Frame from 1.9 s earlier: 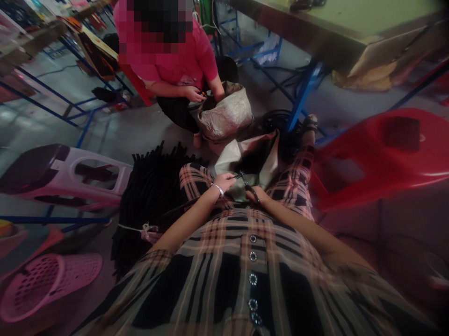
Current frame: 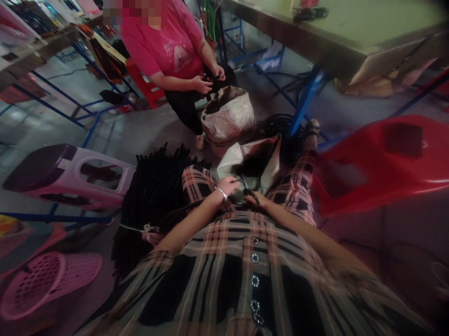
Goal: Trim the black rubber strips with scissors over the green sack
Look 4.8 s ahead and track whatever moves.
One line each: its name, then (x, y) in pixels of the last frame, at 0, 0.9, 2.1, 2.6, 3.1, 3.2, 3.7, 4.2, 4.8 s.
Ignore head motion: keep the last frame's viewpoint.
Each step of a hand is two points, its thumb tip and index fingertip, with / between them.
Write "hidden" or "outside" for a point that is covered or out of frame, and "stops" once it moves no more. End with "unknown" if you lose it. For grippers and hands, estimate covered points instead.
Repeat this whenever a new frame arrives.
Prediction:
black-handled scissors: (247, 190) (250, 189) (247, 184) (247, 175) (247, 151) (247, 151) (248, 156) (246, 157) (253, 161)
long black rubber strip: (236, 181) (235, 181) (233, 182) (230, 172) (228, 145) (231, 145) (238, 149) (235, 150) (242, 154)
left hand: (240, 184)/(239, 184) (235, 184)/(236, 184) (234, 184)/(235, 184) (231, 174)/(232, 173) (232, 149)/(232, 150) (234, 147)/(234, 148) (239, 149)/(240, 153) (237, 150)/(237, 153) (244, 153)/(244, 156)
right hand: (246, 198)/(246, 203) (249, 196)/(249, 201) (246, 194)/(246, 199) (246, 181)/(247, 185) (245, 161)/(244, 164) (245, 159)/(245, 162) (244, 162)/(243, 165) (241, 162)/(241, 166) (249, 166)/(248, 169)

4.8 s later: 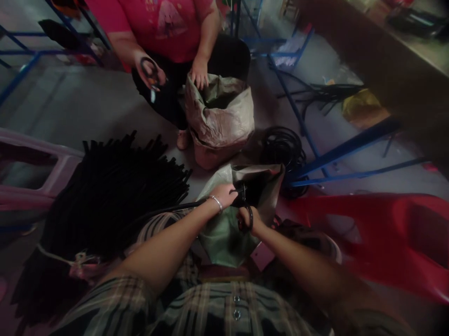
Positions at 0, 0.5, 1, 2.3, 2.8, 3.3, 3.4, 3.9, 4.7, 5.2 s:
left hand: (236, 193)/(236, 194) (237, 201)/(237, 202) (238, 200)/(237, 201) (243, 195)/(244, 192) (242, 198)/(244, 196) (240, 197)/(242, 196) (240, 198)/(242, 197) (240, 202)/(241, 203) (230, 189)/(228, 187) (230, 191)/(227, 191)
right hand: (239, 212)/(238, 217) (243, 221)/(243, 224) (244, 219)/(245, 223) (245, 213)/(242, 214) (244, 213)/(242, 216) (245, 216)/(242, 221) stops

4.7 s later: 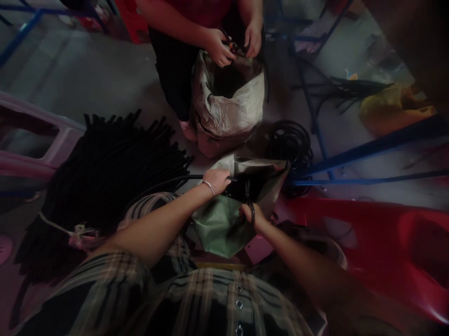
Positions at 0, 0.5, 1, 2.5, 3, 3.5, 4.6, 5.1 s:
long black rubber strip: (230, 178) (231, 180) (231, 181) (234, 186) stops
left hand: (230, 180)/(229, 178) (231, 182)/(227, 182) (229, 184)/(232, 182) (236, 190)/(239, 188) (235, 187)/(235, 187) (234, 186)/(234, 187) (241, 191)/(241, 191) (236, 191)/(238, 191)

